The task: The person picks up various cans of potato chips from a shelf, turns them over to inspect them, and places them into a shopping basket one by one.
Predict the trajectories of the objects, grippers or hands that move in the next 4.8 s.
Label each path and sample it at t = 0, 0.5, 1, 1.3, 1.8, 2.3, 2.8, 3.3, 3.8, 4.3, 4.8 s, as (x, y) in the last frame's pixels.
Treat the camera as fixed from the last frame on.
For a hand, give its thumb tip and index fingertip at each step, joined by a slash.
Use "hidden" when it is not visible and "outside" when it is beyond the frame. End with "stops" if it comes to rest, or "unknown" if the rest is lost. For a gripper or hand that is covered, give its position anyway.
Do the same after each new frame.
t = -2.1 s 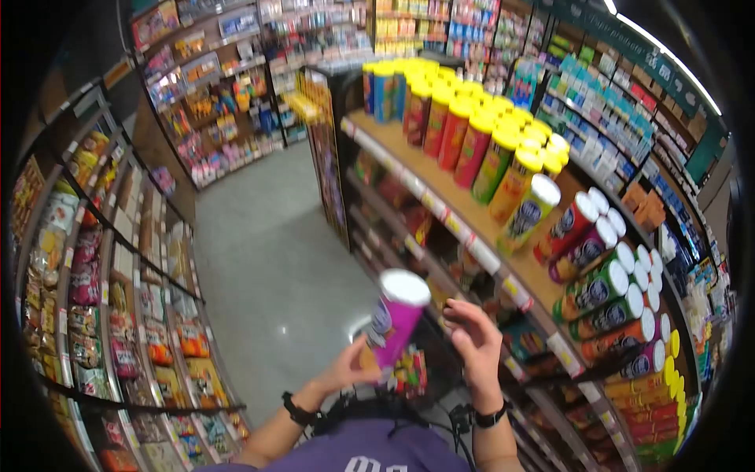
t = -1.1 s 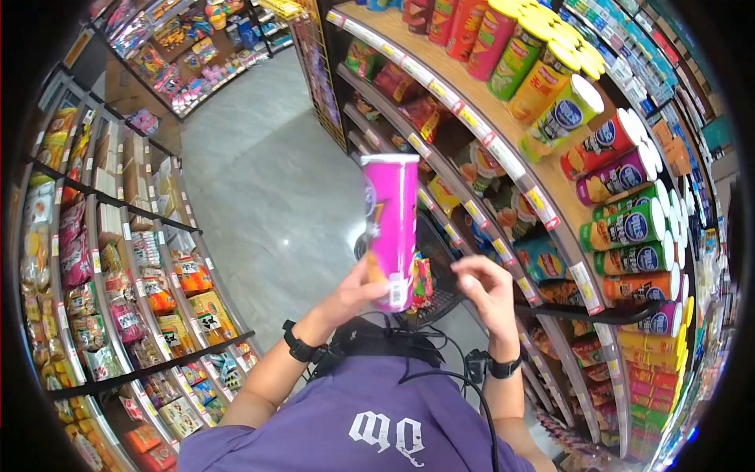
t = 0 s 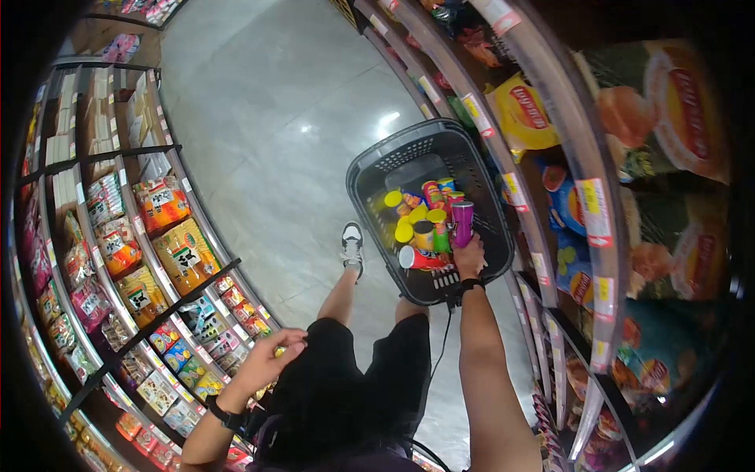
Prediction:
left hand: (302, 348)/(304, 336) (317, 357)/(319, 343) (286, 426)/(301, 405) outside outside unknown
right hand: (455, 242)/(472, 235) (456, 240)/(468, 237) (494, 319)/(499, 304) unknown

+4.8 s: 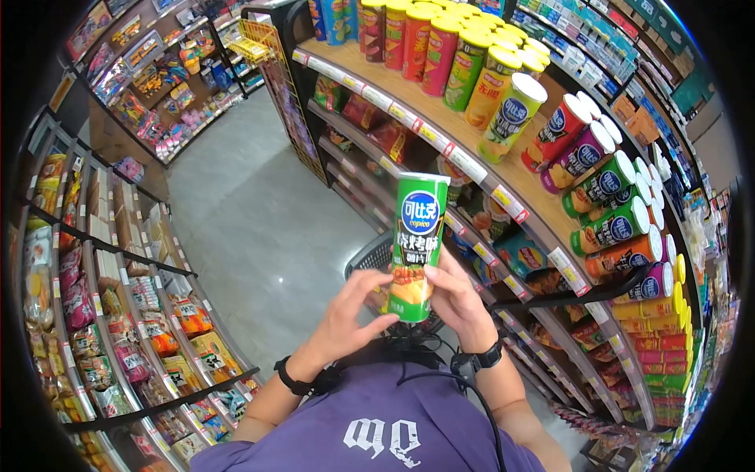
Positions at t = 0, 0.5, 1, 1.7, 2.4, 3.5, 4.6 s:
green chip can: (416, 247) (430, 269) (393, 308) stops
green chip can: (609, 228) (609, 228) (609, 228) (609, 228) (613, 227) (410, 270) (376, 253)
left hand: (394, 319)/(391, 279) (344, 301)/(341, 289) (331, 340)/(330, 336) (342, 306)/(344, 302) (370, 284)/(375, 278) (389, 332)/(388, 272) (352, 296)/(359, 257)
right hand: (427, 267)/(414, 231) (423, 282)/(435, 265) (401, 321)/(404, 307) (433, 299)/(434, 295) (622, 233)/(646, 228) (445, 248)/(455, 198) (389, 314)/(391, 250)

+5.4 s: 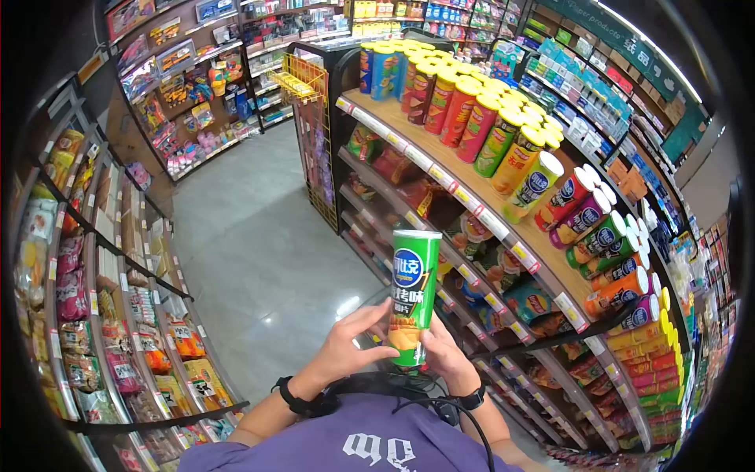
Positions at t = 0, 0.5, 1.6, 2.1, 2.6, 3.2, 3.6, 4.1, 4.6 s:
green chip can: (412, 297) (419, 305) (468, 295) (466, 308) (464, 290) (427, 340) (415, 350) (418, 346) (431, 344)
left hand: (397, 356)/(392, 301) (395, 360)/(399, 307) (463, 311)/(464, 297) (455, 322)/(472, 315) (472, 325)/(454, 299) (393, 361)/(391, 358) (391, 369)/(392, 368) (395, 355)/(398, 356) (425, 319)/(428, 320)
right hand: (423, 333)/(406, 300) (424, 339)/(411, 307) (519, 341)/(495, 305) (517, 337)/(495, 313) (474, 321)/(467, 290) (430, 353)/(435, 344) (424, 367)/(426, 350) (430, 360)/(429, 351) (471, 346)/(470, 341)

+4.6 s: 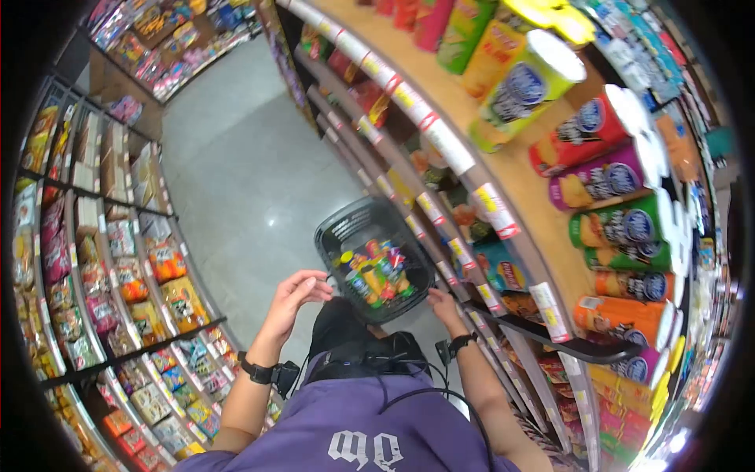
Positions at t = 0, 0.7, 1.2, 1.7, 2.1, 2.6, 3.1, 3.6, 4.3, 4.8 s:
orange chip can: (623, 321) (623, 321) (621, 311) (599, 320) (403, 313) (382, 313) (382, 309) (351, 277) (381, 247) (407, 275)
left hand: (313, 279)/(325, 276) (356, 272)/(367, 267) (348, 294)/(361, 289) (359, 320)/(369, 301) (386, 397)/(385, 327) (369, 394)/(370, 329) (367, 380)/(372, 324) (346, 341)/(345, 292) (365, 318)/(375, 293) (326, 321)/(331, 316)
right hand: (426, 297)/(429, 289) (597, 368)/(612, 366) (636, 351)/(660, 354) (615, 392)/(650, 397) (454, 354)/(493, 304) (406, 367)/(385, 299) (404, 348)/(386, 289) (405, 315)/(388, 258) (387, 272)/(367, 253) (397, 281)/(407, 276)

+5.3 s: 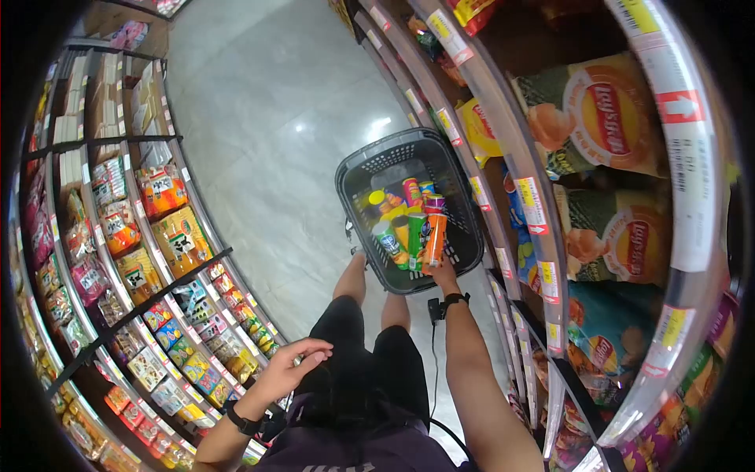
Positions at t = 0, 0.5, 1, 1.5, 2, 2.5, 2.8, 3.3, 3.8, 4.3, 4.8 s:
left hand: (322, 356)/(330, 349) (331, 390)/(346, 375) outside/(435, 469) outside outside (235, 458)/(251, 452) outside outside outside outside outside
right hand: (426, 264)/(440, 249) (450, 282)/(453, 269) unknown

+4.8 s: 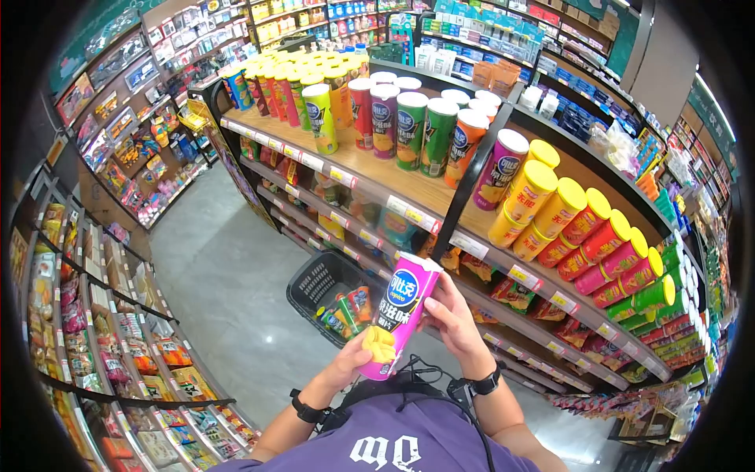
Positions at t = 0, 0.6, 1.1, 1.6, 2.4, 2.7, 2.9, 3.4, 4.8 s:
purple chip can: (399, 316) (410, 306) (345, 296) (360, 311) (330, 321) stops
left hand: (369, 353)/(391, 333) (391, 345)/(396, 321) (351, 347)/(337, 315) (286, 346)/(289, 337) (293, 366)/(296, 367) (289, 355)/(292, 353) (282, 340)/(286, 337) (301, 319)/(310, 314) (349, 331)/(354, 324)
right hand: (427, 300)/(425, 266) (437, 288)/(432, 267) (351, 310)/(351, 296) (357, 322)/(367, 306) (339, 332)/(339, 318) (344, 323)/(344, 315) (355, 317)/(357, 311) (425, 310)/(427, 304) (526, 208)/(544, 194)

